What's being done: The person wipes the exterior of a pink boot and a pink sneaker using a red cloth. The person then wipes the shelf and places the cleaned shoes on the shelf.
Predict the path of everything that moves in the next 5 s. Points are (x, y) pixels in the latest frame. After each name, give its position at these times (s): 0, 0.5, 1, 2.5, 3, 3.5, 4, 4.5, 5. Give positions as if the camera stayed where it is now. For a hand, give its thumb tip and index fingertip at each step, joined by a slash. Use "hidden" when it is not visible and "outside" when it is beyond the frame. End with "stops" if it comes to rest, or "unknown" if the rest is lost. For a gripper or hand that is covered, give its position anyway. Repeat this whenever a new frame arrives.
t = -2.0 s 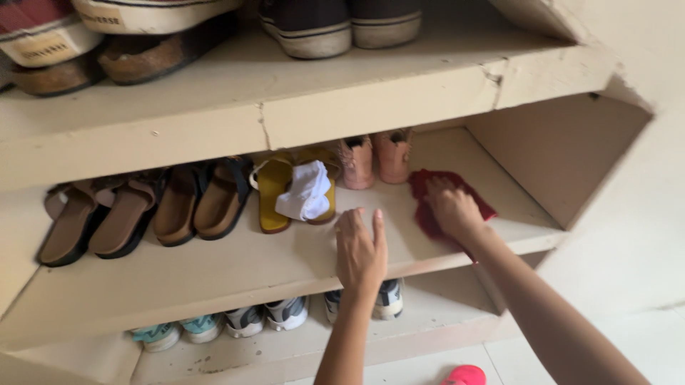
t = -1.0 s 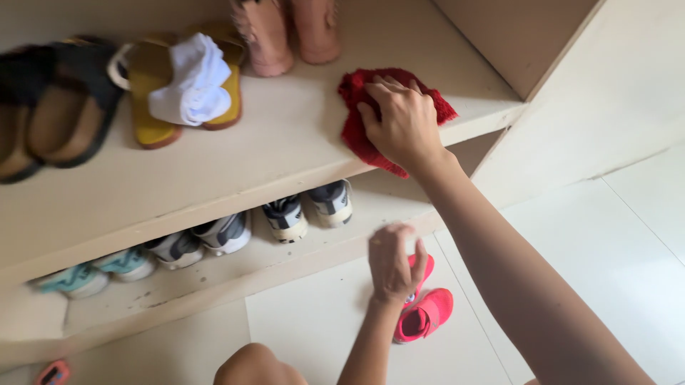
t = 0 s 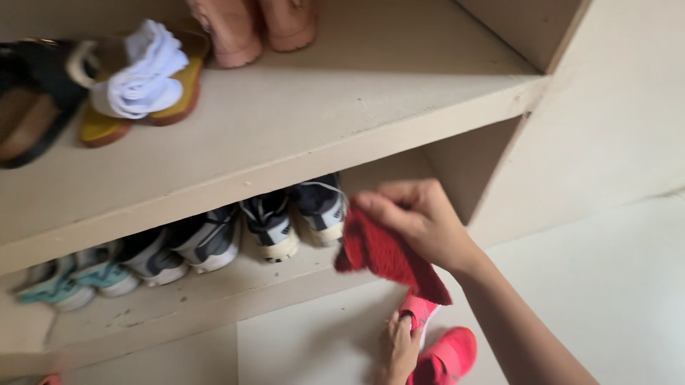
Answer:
red cloth: (387, 251) (338, 253) (390, 278) (347, 247) (299, 266) (334, 244) (286, 320) (376, 243) (408, 287)
pink sneaker with a sock inside: (415, 314) (375, 309) (337, 289) (320, 334) (292, 302) (315, 324) (267, 276) (335, 329) (345, 310)
left hand: (420, 325)/(409, 316) (359, 290)/(357, 278) (338, 283)/(327, 262) (332, 316)/(328, 283) (297, 288)/(292, 263) (326, 302)/(321, 275) (276, 280)/(269, 257) (354, 348)/(339, 292) (355, 334)/(361, 325)
right hand: (362, 199)/(373, 225) (323, 205)/(326, 231) (373, 252)/(384, 227) (343, 267)/(345, 251) (313, 292)/(305, 269) (339, 272)/(331, 249) (291, 341)/(282, 320) (373, 236)/(374, 221) (376, 245)/(398, 239)

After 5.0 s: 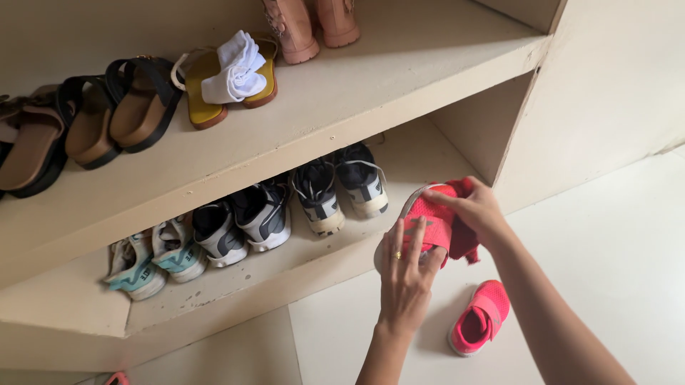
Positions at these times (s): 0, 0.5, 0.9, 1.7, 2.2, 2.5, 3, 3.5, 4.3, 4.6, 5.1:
red cloth: (463, 227) (466, 216) (405, 190) (407, 192) (407, 225) (412, 217) (371, 227) (421, 263) (400, 239) (388, 223) (398, 244)
pink sneaker with a sock inside: (426, 227) (423, 230) (400, 237) (399, 235) (389, 220) (397, 223) (377, 208) (349, 219) (319, 226) stops
left hand: (430, 260)/(436, 248) (380, 233)/(397, 223) (383, 243)/(382, 229) (384, 241)/(383, 222) (372, 225)/(379, 216) (382, 223)/(387, 218) (351, 232)/(370, 224) (344, 241)/(353, 214) (347, 231)/(332, 197) (327, 225)/(339, 202) (315, 228)/(330, 201)
right hand: (430, 195)/(446, 192) (442, 192)/(450, 174) (402, 190)/(409, 175) (403, 198)/(400, 187) (398, 212)/(398, 201) (399, 194)/(400, 183) (363, 223)/(364, 212) (386, 243)/(388, 239) (392, 200)/(394, 196) (377, 219)/(377, 206) (390, 209)/(388, 204)

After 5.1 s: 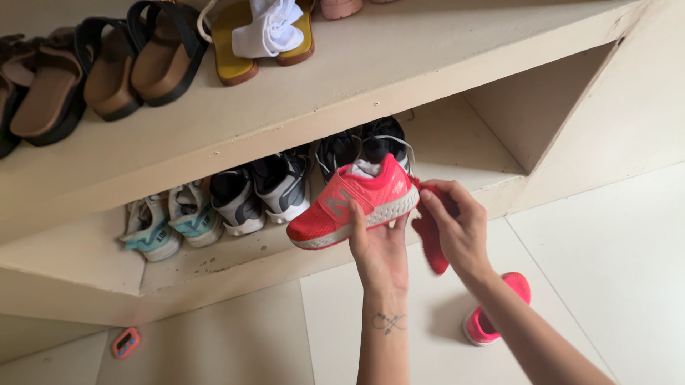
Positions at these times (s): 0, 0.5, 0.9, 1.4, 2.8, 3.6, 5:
red cloth: (431, 230) (405, 213) (416, 226) (442, 214) (417, 193) (405, 222) (405, 178)
pink sneaker with a sock inside: (354, 204) (352, 214) (358, 220) (368, 222) (389, 220) (383, 210) (432, 243)
left hand: (349, 202)/(363, 176) (366, 202)/(376, 187) (369, 208)/(385, 193) (371, 213)/(376, 195) (383, 216)/(382, 208) (377, 215)/(389, 204) (396, 217)/(418, 237)
right hand: (428, 192)/(424, 186) (401, 222)/(401, 211) (405, 215)/(406, 205) (436, 193)/(443, 175) (413, 193)/(409, 185) (406, 214)/(403, 200) (419, 181)/(417, 170)

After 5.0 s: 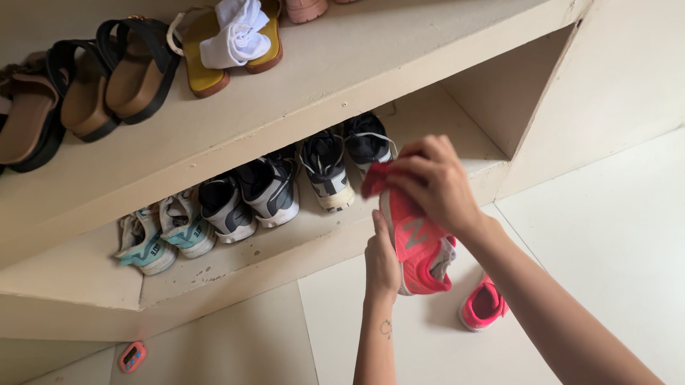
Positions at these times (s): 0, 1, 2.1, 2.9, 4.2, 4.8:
red cloth: (381, 178) (389, 212) (389, 208) (361, 239) (389, 204) (418, 259)
pink sneaker with a sock inside: (417, 237) (390, 220) (392, 229) (338, 218) (380, 233) (322, 222)
left hand: (379, 215)/(404, 233) (367, 219)/(386, 203) (356, 212)/(382, 203) (323, 216)/(341, 206) (347, 218)/(374, 203) (291, 223)/(305, 205)
right hand: (395, 179)/(392, 168) (395, 224)/(391, 209) (384, 216)/(387, 198) (372, 255)/(369, 241) (385, 210)/(380, 195) (406, 240)/(401, 227)

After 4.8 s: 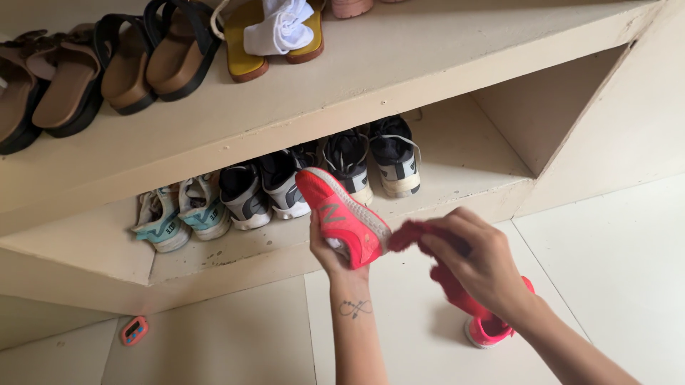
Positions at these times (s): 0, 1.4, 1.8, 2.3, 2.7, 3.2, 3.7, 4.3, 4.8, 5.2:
red cloth: (441, 262) (435, 266) (435, 223) (392, 224) (279, 249) (292, 250) (376, 233) (434, 186) (461, 193) (387, 211)
pink sneaker with a sock inside: (342, 217) (389, 221) (407, 222) (365, 217) (309, 242) (301, 245) (341, 225) (431, 228) (449, 242) (411, 220)
left hand: (312, 215)/(327, 198) (368, 204)/(384, 196) (381, 207)/(406, 198) (332, 201)/(346, 198) (263, 237)/(287, 218) (261, 239)/(282, 225) (308, 217)/(337, 196) (392, 201)/(420, 203) (414, 208)/(435, 214) (382, 199)/(401, 189)
right hand: (430, 242)/(426, 228) (419, 219)/(417, 209) (415, 206)/(418, 194) (359, 203)/(359, 190) (293, 261)/(277, 251) (302, 255)/(290, 242) (361, 209)/(358, 197) (428, 181)/(424, 166) (443, 168)/(438, 157) (403, 218)/(398, 206)

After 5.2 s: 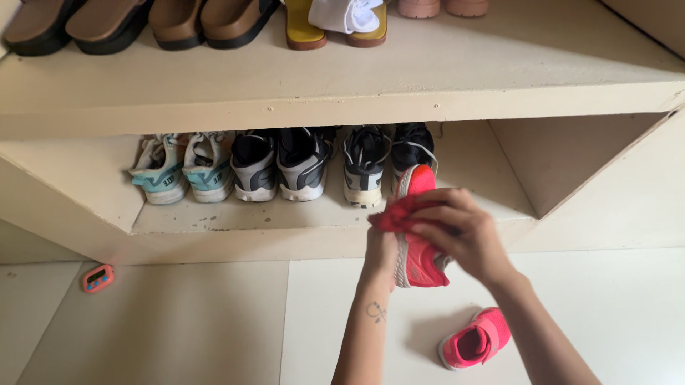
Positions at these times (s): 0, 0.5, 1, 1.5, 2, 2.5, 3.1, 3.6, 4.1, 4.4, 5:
red cloth: (405, 215) (372, 241) (365, 243) (442, 220) (412, 236) (455, 184) (490, 213) (527, 87) (501, 219) (497, 259) (508, 245)
pink sneaker with a sock inside: (420, 230) (367, 209) (361, 211) (386, 213) (382, 211) (412, 235) (435, 193) (442, 69) (438, 58) stops
pink sneaker without a sock: (476, 339) (476, 339) (476, 339) (476, 339) (476, 339) (476, 339) (476, 339) (476, 339) (476, 339) (476, 339) (497, 294)
left hand: (397, 202)/(416, 197) (334, 198)/(370, 196) (330, 206)/(363, 195) (362, 202)/(390, 198) (372, 201)/(368, 189) (402, 224)/(408, 204) (473, 264)/(397, 149) (504, 126)/(401, 20) (471, 170)/(474, 148) (481, 322)/(477, 320) (477, 301)/(461, 305)
right hand: (419, 225)/(417, 212) (378, 268)/(373, 250) (366, 263)/(363, 249) (464, 203)/(458, 196) (416, 232)/(411, 207) (456, 192)/(459, 172) (499, 195)/(498, 167) (544, 60)/(555, 31) (515, 199)/(518, 183) (500, 233)/(499, 224) (512, 223)/(515, 212)

